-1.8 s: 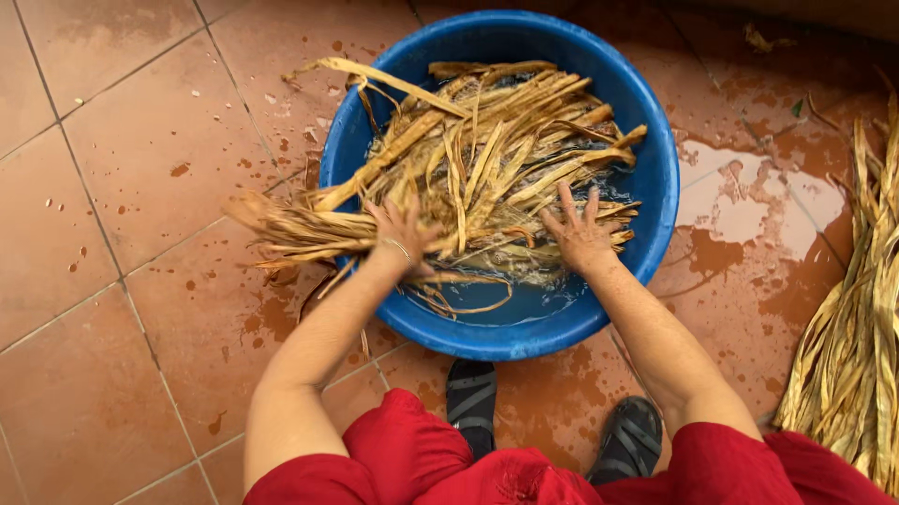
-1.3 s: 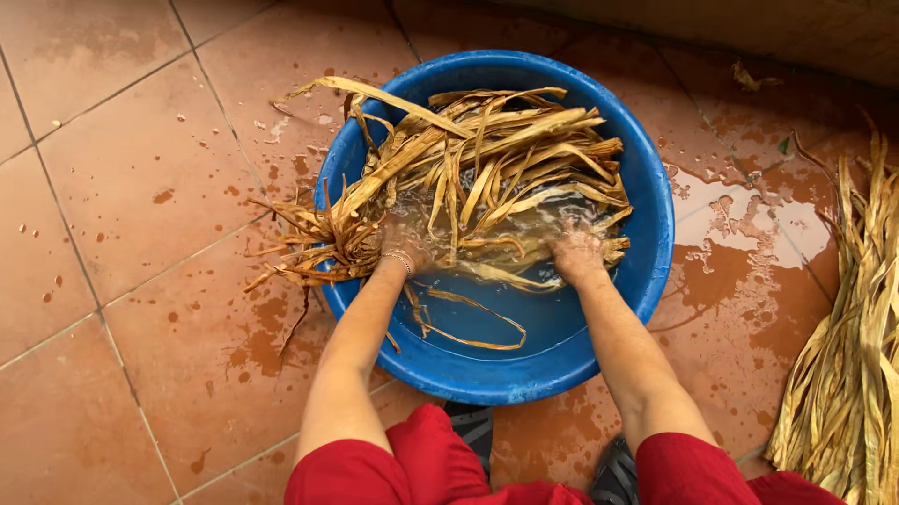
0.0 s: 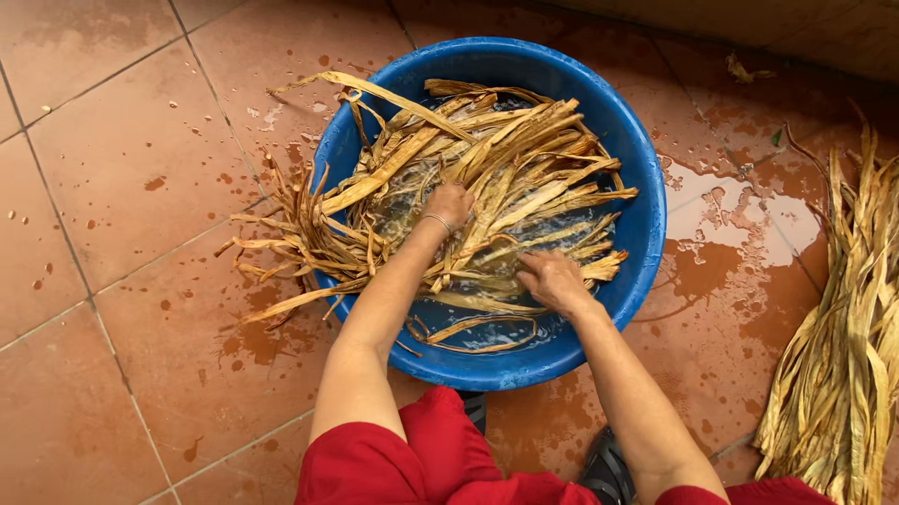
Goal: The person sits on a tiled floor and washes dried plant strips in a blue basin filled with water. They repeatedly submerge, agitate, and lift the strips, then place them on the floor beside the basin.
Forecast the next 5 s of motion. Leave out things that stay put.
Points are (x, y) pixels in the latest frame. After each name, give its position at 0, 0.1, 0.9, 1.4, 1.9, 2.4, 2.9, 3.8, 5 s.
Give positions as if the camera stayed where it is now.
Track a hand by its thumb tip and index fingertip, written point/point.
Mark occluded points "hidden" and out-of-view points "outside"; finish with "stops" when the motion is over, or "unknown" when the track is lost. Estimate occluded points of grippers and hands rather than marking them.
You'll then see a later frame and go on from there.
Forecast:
thin handful of dried plant strips: hidden hidden (669, 221) (546, 210) (543, 213) (552, 218) (596, 221) (636, 180) (664, 179)
left hand: (466, 197)/(461, 202) (465, 196)/(462, 207) (486, 287)/(487, 281) (452, 200)/(442, 207) (449, 212)/(447, 217) (532, 215)/(539, 224) (513, 261)/(499, 271) (454, 240)/(451, 230) (439, 233)/(433, 238)
right hand: (521, 280)/(519, 256) (530, 281)/(532, 262) (791, 161)/(762, 159) (533, 185)/(531, 184) (526, 218)/(537, 207) (553, 199)/(545, 193) (704, 172)/(691, 177) (862, 100)/(843, 103) (849, 79)/(826, 85)

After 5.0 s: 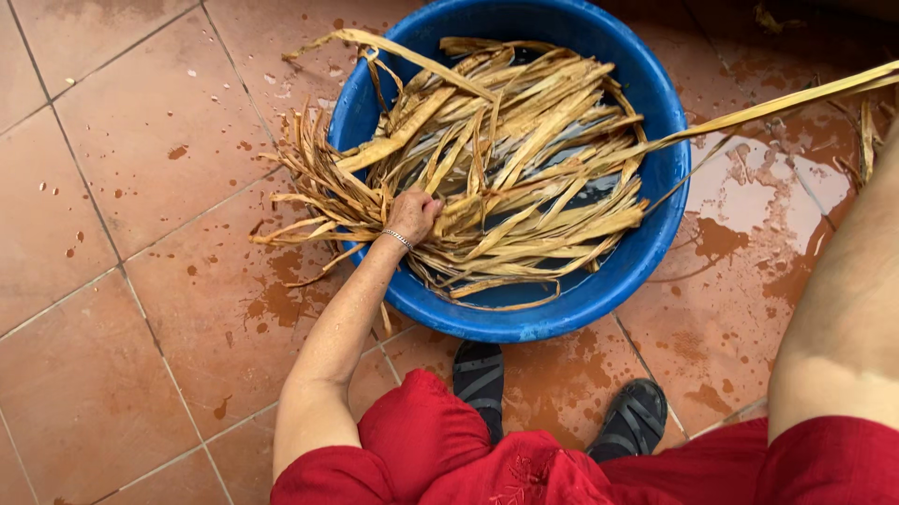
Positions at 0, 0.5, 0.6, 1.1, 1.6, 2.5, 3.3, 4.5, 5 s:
loose bundle of dried plant strips: (480, 166) (476, 160) (476, 160) (476, 160) (476, 160) (473, 165) (467, 157) (503, 166) (503, 166)
thin handful of dried plant strips: (681, 136) (571, 190) (524, 194) (518, 196) (522, 195) (510, 230) (577, 191) hidden (656, 125)
left hand: (446, 201)/(439, 206) (472, 203)/(472, 204) (469, 194)/(468, 197) (480, 214)/(462, 221) (454, 183)/(453, 192) (493, 257)/(497, 213) (526, 183)/(517, 184) (490, 190)/(490, 190) (567, 156)/(558, 73)
right hand: (895, 14)/(868, 23) (538, 161)/(546, 150) (513, 200)/(515, 183) (530, 196)/(533, 191) (528, 197)/(531, 196) (518, 247)/(511, 237) (573, 196)/(568, 196) unknown

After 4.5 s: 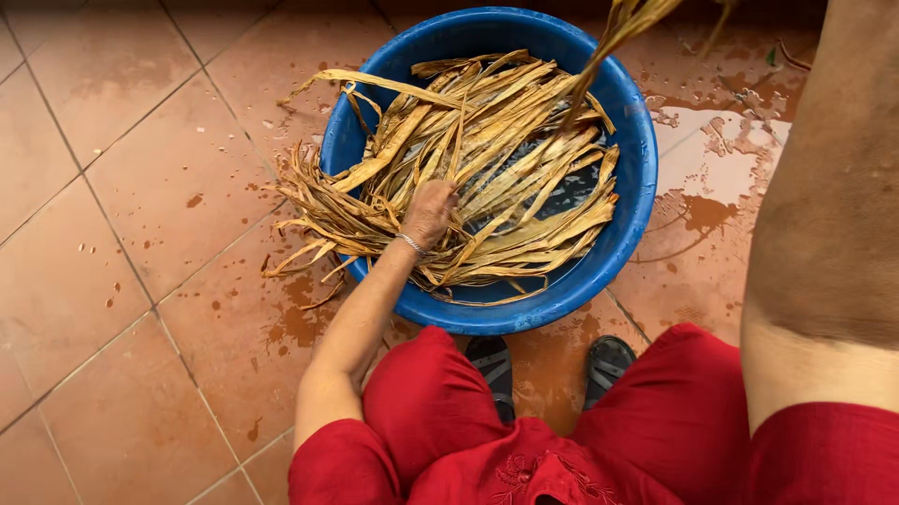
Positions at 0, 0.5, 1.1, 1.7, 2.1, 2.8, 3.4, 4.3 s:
thin handful of dried plant strips: hidden (541, 116) (549, 161) (543, 190) (564, 179) (554, 178) (561, 186) (565, 186)
left hand: (452, 200)/(453, 200) (477, 153)/(465, 85) (488, 198)/(489, 190) (534, 198)/(533, 195) (539, 199)/(540, 203) (532, 195)/(530, 188) (543, 212)/(536, 218) (506, 204)/(507, 200)

